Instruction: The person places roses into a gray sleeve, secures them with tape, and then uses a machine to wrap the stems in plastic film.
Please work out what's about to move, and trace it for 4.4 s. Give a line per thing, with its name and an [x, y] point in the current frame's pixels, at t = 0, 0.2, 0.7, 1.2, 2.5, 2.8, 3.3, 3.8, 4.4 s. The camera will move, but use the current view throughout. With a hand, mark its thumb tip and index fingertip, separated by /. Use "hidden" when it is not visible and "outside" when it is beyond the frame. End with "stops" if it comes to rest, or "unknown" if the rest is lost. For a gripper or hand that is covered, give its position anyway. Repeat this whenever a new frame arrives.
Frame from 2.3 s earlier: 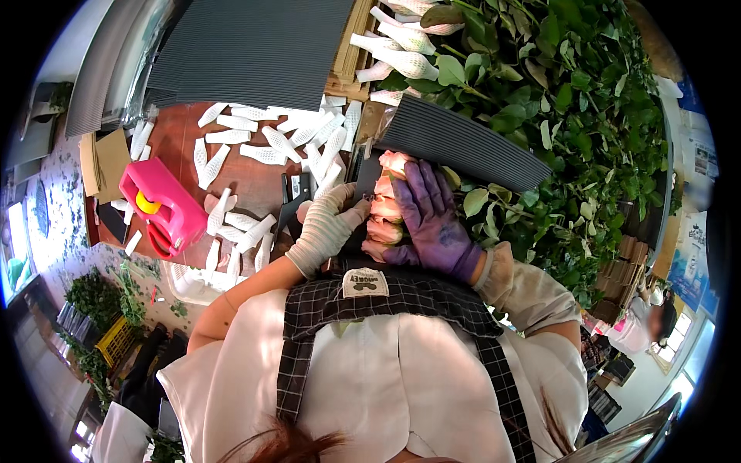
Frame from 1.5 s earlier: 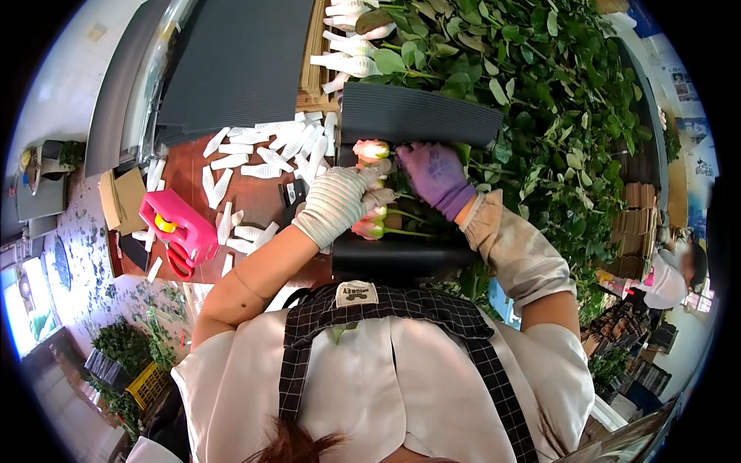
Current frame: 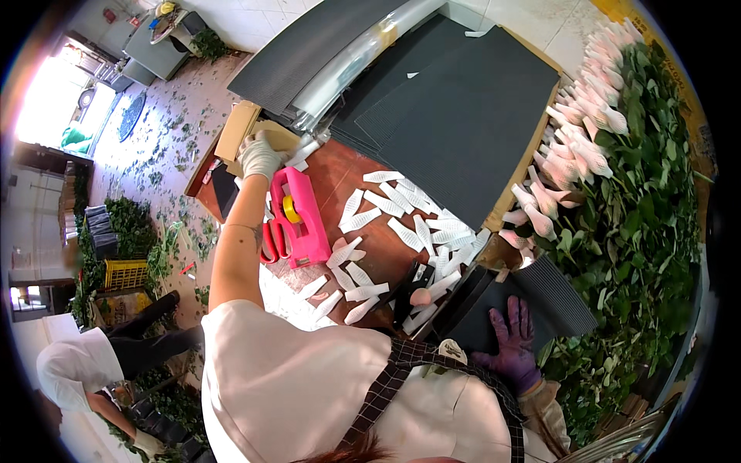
brown cardboard rectangle: [273, 139] [276, 142] [268, 144] [495, 317] [494, 323] [494, 323] [494, 323] [494, 323] [477, 305]
dark gray corrugated wrapper: [515, 307] [516, 307] [515, 312] [526, 319] stops
left hand: [282, 154]/[257, 134] [286, 163]/[267, 140] [260, 132]/[260, 125] [500, 307]/[488, 300] [471, 356]/[505, 327] [537, 373]/[575, 297] [563, 308]/[550, 314] [484, 324]/[493, 315] [472, 315]/[471, 292]
right hand: [473, 357]/[493, 312] [472, 359]/[491, 313] [476, 357]/[498, 314] [509, 340]/[519, 315] unknown

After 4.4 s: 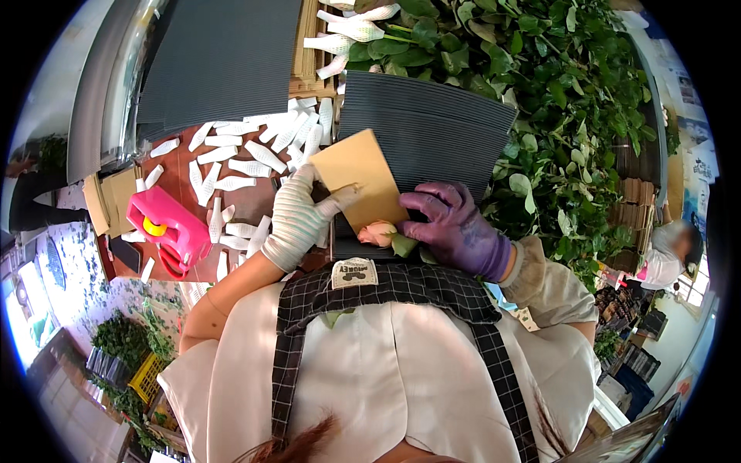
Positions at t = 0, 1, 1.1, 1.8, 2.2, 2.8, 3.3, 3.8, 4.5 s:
brown cardboard rectangle: [359, 181] [387, 189] [386, 188] [382, 185] [388, 177] stops
pink rose: hidden hidden hidden hidden hidden hidden [415, 37] hidden [634, 381]
pink rose: hidden hidden hidden hidden hidden [369, 29] [369, 29] [541, 30] [407, 62]
white mesh bud sleeve: hidden hidden hidden hidden hidden [362, 24] [362, 24] [535, 24] [399, 61]
left hand: [355, 195]/[342, 172] [362, 187]/[357, 181] [362, 186]/[358, 180] [349, 173]/[336, 165] [349, 219]/[356, 199] [389, 237]/[397, 208] [374, 241]/[373, 226] [378, 233]/[389, 215] [379, 233]/[383, 217]
right hand: [424, 238]/[411, 229] [416, 237]/[400, 227] [414, 237]/[400, 227] [412, 231]/[393, 224] [416, 233]/[394, 224] [424, 240]/[406, 228] [428, 58]/[426, 49] unknown

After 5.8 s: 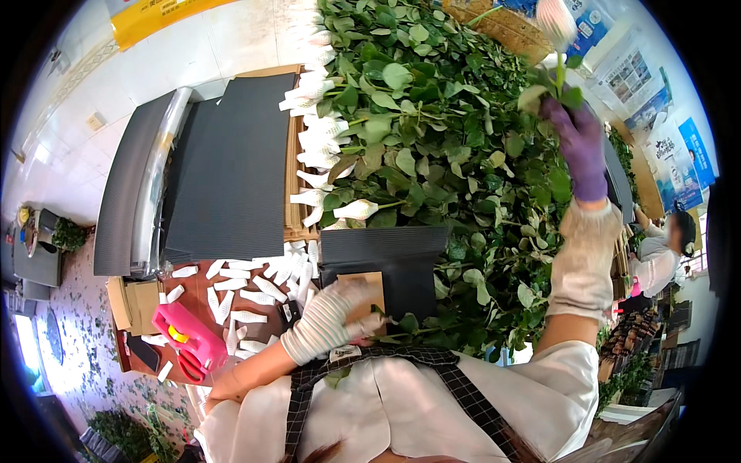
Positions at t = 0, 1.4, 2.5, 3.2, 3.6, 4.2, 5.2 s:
pink rose: [557, 32] [365, 331] [356, 323] stops
pink rose: [360, 210] [360, 210] [378, 282] [364, 297] [356, 307] [364, 305] hidden
white mesh bud sleeve: [355, 210] [355, 210] [368, 275] hidden hidden hidden hidden
left hand: [375, 329]/[371, 282] [367, 334]/[365, 319] [347, 287]/[358, 265] [361, 333]/[368, 315] [320, 328]/[320, 307] [365, 344]/[367, 312] [359, 338]/[369, 323]
right hand: [530, 125]/[524, 116] [403, 327]/[386, 320] [400, 283]/[383, 269] [413, 293]/[388, 282] [394, 309]/[369, 300] [459, 280]/[452, 273] [342, 203]/[344, 195]

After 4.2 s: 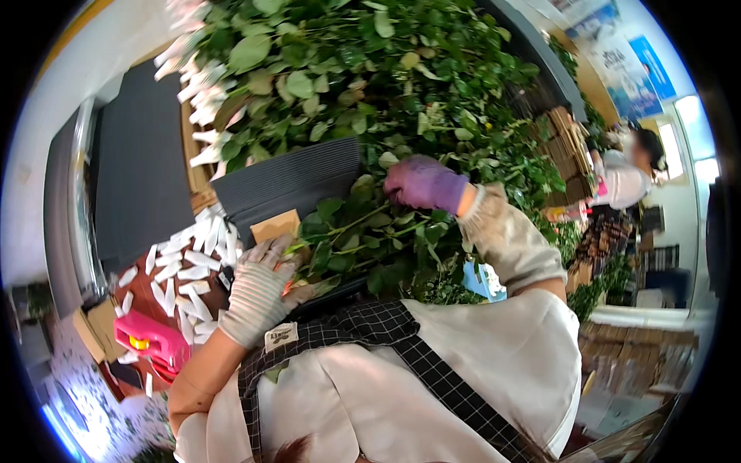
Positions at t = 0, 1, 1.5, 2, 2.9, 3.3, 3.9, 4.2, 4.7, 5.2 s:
pink rose: hidden hidden hidden hidden [229, 86] outside hidden hidden [254, 213] [573, 44]
pair of roses in mesh sleeves: hidden [225, 136] [242, 6] [195, 51] [175, 59] [175, 59] [175, 59] hidden hidden hidden
white mesh bud sleeve: hidden hidden hidden hidden hidden outside hidden outside [228, 224] [150, 251]
left hand: [307, 294]/[299, 258] [298, 288]/[305, 269] [302, 286]/[304, 263] [302, 281]/[303, 263] [248, 226]/[247, 206] [218, 190]/[220, 173] [157, 253]/[156, 231] [168, 240]/[159, 220] [218, 259]/[244, 143] [137, 254]/[160, 242]
right hand: [397, 201]/[388, 194] [253, 150]/[255, 140] [320, 40]/[299, 30] [254, 31]/[249, 24] [269, 96]/[255, 75] outside [586, 31]/outside [630, 42]/[632, 24] [329, 198]/[278, 174] [544, 84]/[501, 61]

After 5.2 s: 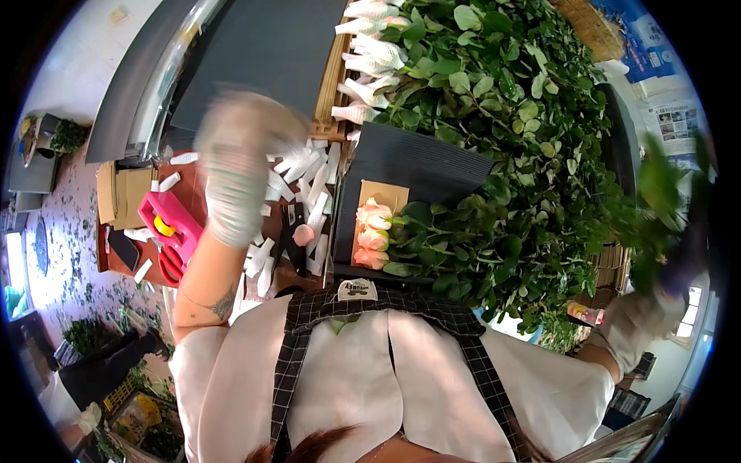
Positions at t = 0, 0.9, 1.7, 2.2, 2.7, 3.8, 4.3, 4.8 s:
pink rose: [677, 197] [376, 201] [376, 197] [376, 197] [376, 197] [380, 198] [378, 201] [375, 203]
left hand: [270, 139]/[297, 143] [307, 204]/[308, 183] [344, 245]/[332, 241] [348, 244]/[342, 245] [352, 250]/[349, 243] [378, 249]/[384, 217] [379, 250]/[389, 216] [378, 249]/[392, 213]
right hand: [648, 205]/[628, 172] [415, 216]/[391, 197] [386, 252]/[396, 245] [394, 265]/[398, 261] [386, 265]/[385, 262] [407, 211]/[393, 194] [399, 80]/[409, 76] [679, 196]/[682, 180]

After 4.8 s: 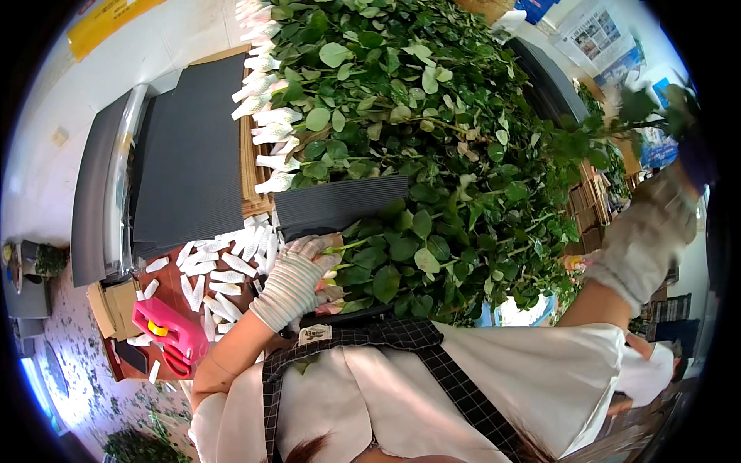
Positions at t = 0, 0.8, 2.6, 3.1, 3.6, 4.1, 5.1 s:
pink rose: [671, 110] [465, 126] [310, 238] stops
left hand: [336, 294]/[336, 257] [298, 246]/[302, 230] [316, 290]/[309, 274] [317, 273]/[316, 248] [304, 278]/[299, 255] [313, 279]/[305, 251] [279, 272]/[274, 254]
right hand: [607, 108]/[604, 90] [478, 154]/[454, 135] [341, 259]/[344, 254] [438, 213]/[432, 205] [444, 216]/[439, 197] [341, 237]/[335, 227] [344, 245]/[329, 232]

